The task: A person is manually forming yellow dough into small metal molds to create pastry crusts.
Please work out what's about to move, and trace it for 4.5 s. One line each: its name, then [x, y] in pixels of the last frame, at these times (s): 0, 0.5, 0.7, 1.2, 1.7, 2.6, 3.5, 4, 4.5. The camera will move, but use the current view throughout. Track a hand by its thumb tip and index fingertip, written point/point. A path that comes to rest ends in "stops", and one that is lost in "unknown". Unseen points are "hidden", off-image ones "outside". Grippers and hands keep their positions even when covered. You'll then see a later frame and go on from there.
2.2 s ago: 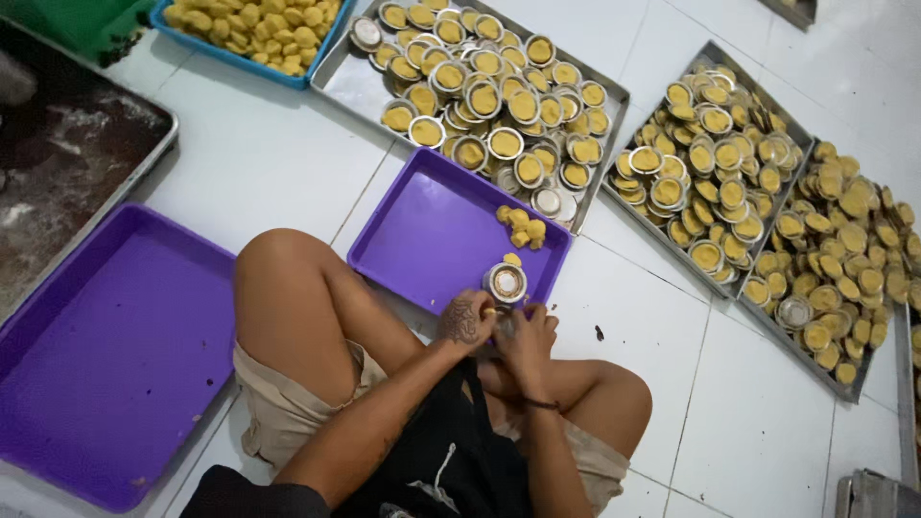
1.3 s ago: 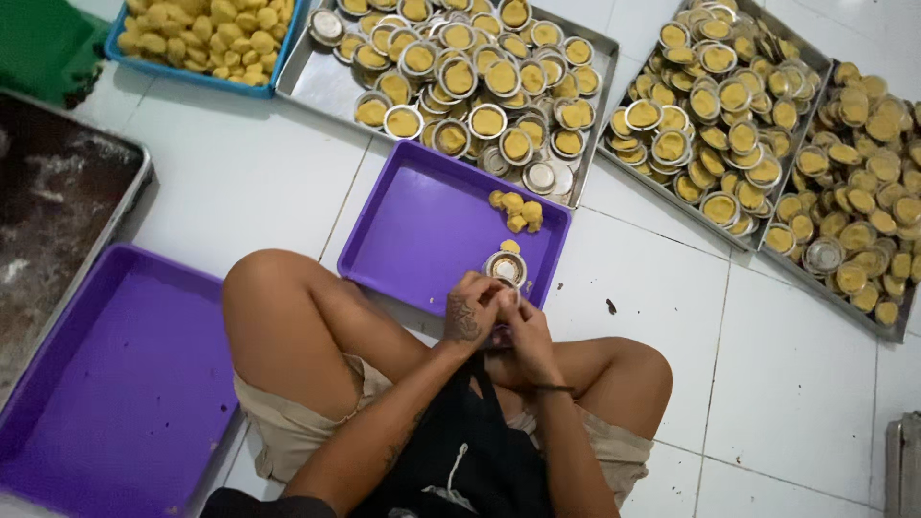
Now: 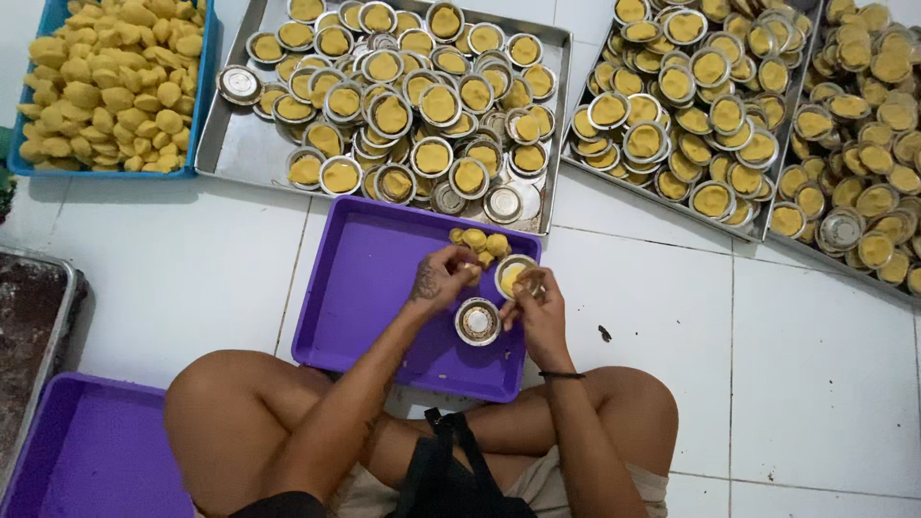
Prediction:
small round metal mold: [517, 278] [500, 287] [481, 313] [466, 306] [398, 268] stops
yellow dough piece: [514, 278] [501, 298] [483, 328] [464, 316] hidden hidden hidden hidden hidden
yellow dough piece: [466, 269] hidden hidden hidden hidden hidden hidden hidden [473, 318]
left hand: [483, 273]/[483, 260] [451, 303]/[454, 308] [456, 344]/[455, 333] [458, 316]/[458, 324] [458, 296]/[464, 306] [456, 306]/[455, 296] [458, 311]/[461, 311] [457, 311]/[457, 312] [481, 334]/[489, 305]
right hand: [517, 291]/[519, 282] [509, 312]/[504, 284] [487, 347]/[494, 301] [512, 295]/[507, 281] [484, 306]/[483, 280] [482, 301]/[488, 268] [478, 297]/[489, 260] [477, 295]/[489, 262] [477, 295]/[486, 271]

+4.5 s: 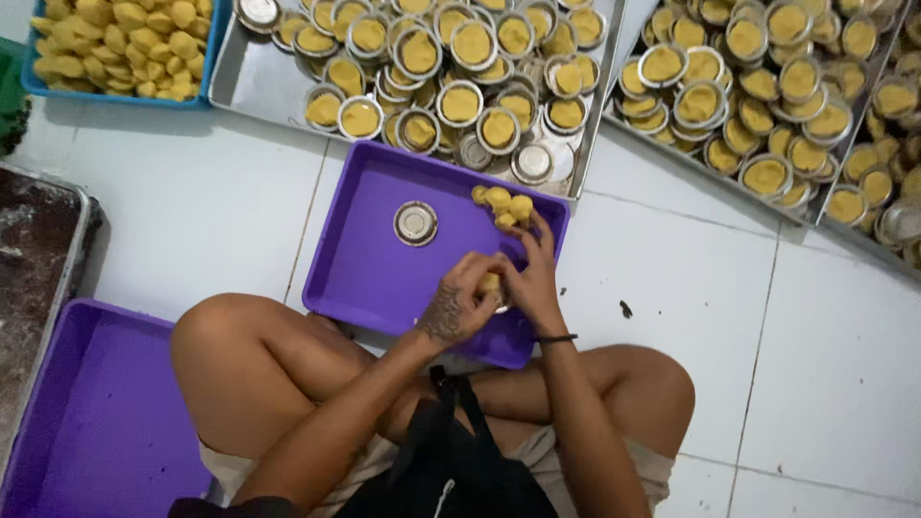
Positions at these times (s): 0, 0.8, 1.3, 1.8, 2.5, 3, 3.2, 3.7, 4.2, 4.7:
small round metal mold: [495, 295] [498, 284] [494, 279] [514, 288] [481, 271] [483, 270] [484, 272] [480, 271] [485, 278] [485, 282]
yellow dough piece: [489, 283] [502, 287] [498, 283] [512, 294] [484, 274] [488, 273] [487, 274] [482, 272] [488, 279] [487, 283]
left hand: [496, 301]/[507, 271] [510, 301]/[497, 297] [498, 292]/[498, 276] [508, 306]/[508, 281] [472, 271]/[470, 285] [475, 270]/[475, 280] [480, 273]/[476, 279] [476, 274]/[470, 281] [482, 279]/[474, 286] [483, 282]/[471, 292]
right hand: [496, 260]/[507, 235] [517, 245]/[511, 236] [520, 303]/[520, 288] [510, 295]/[506, 317] [497, 283]/[493, 291] [516, 256]/[521, 237] [503, 257]/[513, 227] [489, 251]/[504, 204] [493, 234]/[503, 184] [495, 238]/[500, 207]

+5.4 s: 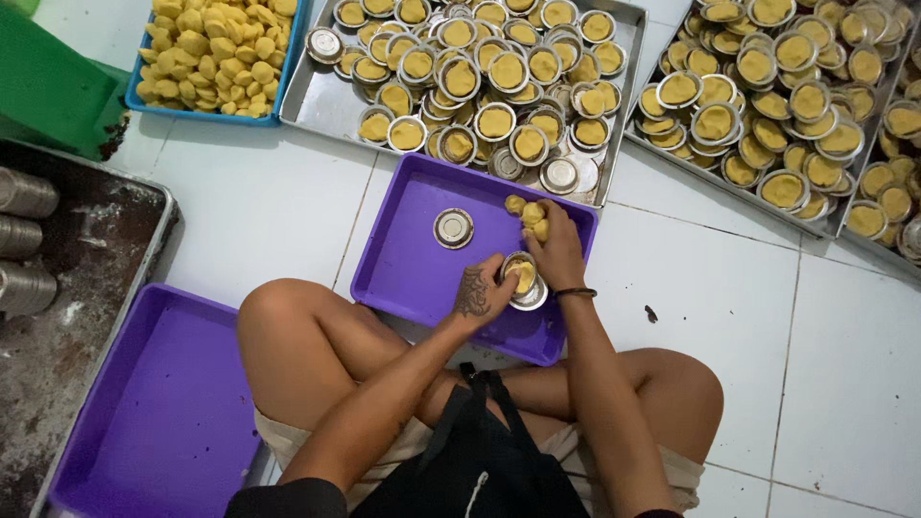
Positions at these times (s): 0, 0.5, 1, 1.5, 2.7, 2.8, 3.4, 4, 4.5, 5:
small round metal mold: [520, 275] [524, 277] [524, 279] [525, 272] [526, 278] [527, 279] [527, 277] [526, 276] [506, 251] [517, 149]
bunch of yellow dough pieces: [534, 219] [531, 230] [571, 236] [537, 307] [527, 323] [528, 324] [523, 323] [517, 319] [523, 308] [526, 297]
yellow dough piece: [522, 276] [527, 278] [527, 280] [527, 273] [529, 278] [530, 279] [530, 279] [529, 279] [509, 252] [517, 147]
left hand: [516, 279]/[505, 287] [519, 279]/[506, 285] [522, 283]/[509, 289] [524, 280]/[511, 287] [528, 284]/[510, 289] [528, 284]/[509, 290] [525, 281]/[507, 290] [523, 281]/[508, 290] [502, 255]/[496, 260] [509, 250]/[501, 216]
right hand: [525, 240]/[539, 208] [530, 238]/[534, 220] [580, 234]/[586, 228] [545, 299]/[538, 292] [540, 322]/[536, 304] [538, 322]/[534, 303] [536, 322]/[531, 302] [532, 322]/[524, 302] [540, 304]/[532, 292] [525, 304]/[529, 282]

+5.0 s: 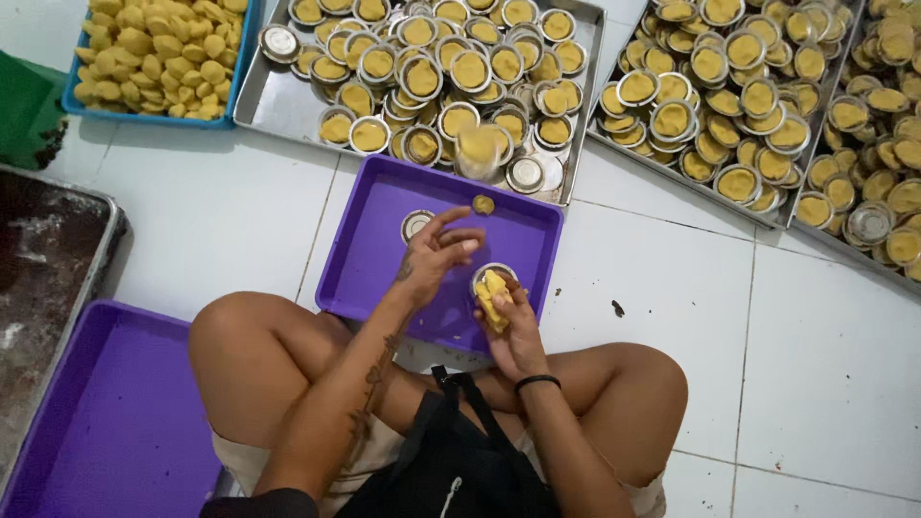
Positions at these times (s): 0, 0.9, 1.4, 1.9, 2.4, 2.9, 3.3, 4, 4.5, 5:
small round metal mold: [494, 281] [494, 281] [494, 281] [497, 285] [476, 302] [464, 337] [462, 322] hidden hidden hidden
bunch of yellow dough pieces: [492, 299] [533, 285] [560, 293] [530, 326] [494, 345] [483, 392] [504, 384] stops
yellow dough piece: hidden [473, 271] [493, 280] [491, 282] [483, 309] [466, 348] [467, 332] hidden hidden hidden
yellow dough piece: hidden hidden hidden hidden hidden hidden hidden [478, 348] [450, 296] [487, 307]
left hand: [475, 252]/[467, 217] [489, 286]/[480, 260] [495, 294]/[489, 284] [491, 294]/[483, 289] [481, 318]/[462, 291] [459, 342]/[459, 348] [466, 334]/[460, 338] [491, 375]/[494, 355] [463, 316]/[456, 298] [503, 329]/[492, 322]
right hand: [494, 304]/[497, 282] [544, 293]/[546, 269] [566, 302]/[569, 282] [546, 295]/[522, 308] [491, 315]/[486, 314] [472, 364]/[470, 357] [494, 402]/[500, 375] [486, 386]/[497, 359] [513, 384]/[509, 360] [498, 388]/[503, 366]

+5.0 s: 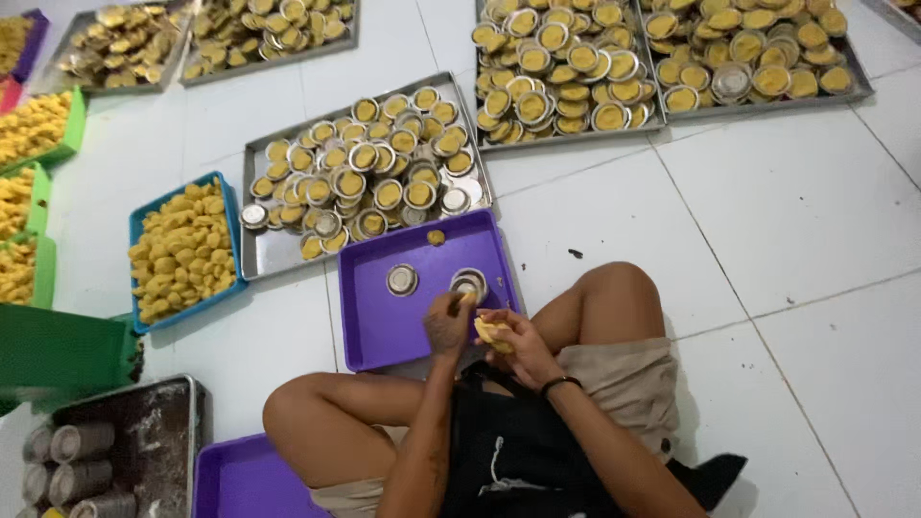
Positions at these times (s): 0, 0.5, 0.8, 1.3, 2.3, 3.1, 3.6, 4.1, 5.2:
small round metal mold: [468, 286] [481, 336] [475, 328] [475, 335] [478, 334] [335, 189] [350, 181] stops
bunch of yellow dough pieces: [492, 334] [490, 357] [490, 351] [489, 354] [491, 353] [491, 333] [490, 341] [491, 331] [493, 333]
yellow dough piece: [466, 298] [482, 339] [478, 332] [478, 337] [480, 336] [335, 189] [350, 181] stops
left hand: [475, 301]/[466, 300] [475, 339]/[473, 340] [475, 328]/[464, 314] [469, 318]/[465, 321] [469, 318]/[473, 332] [478, 325]/[469, 306] [485, 332]/[473, 313] [477, 323]/[467, 315] [479, 321]/[473, 325]
right hand: [487, 340]/[486, 324] [480, 341]/[476, 342] [476, 337]/[476, 341] [475, 343]/[475, 347] [480, 329]/[476, 339] [486, 325]/[485, 314] [486, 329]/[480, 305] [471, 345]/[474, 319] [471, 338]/[474, 328]

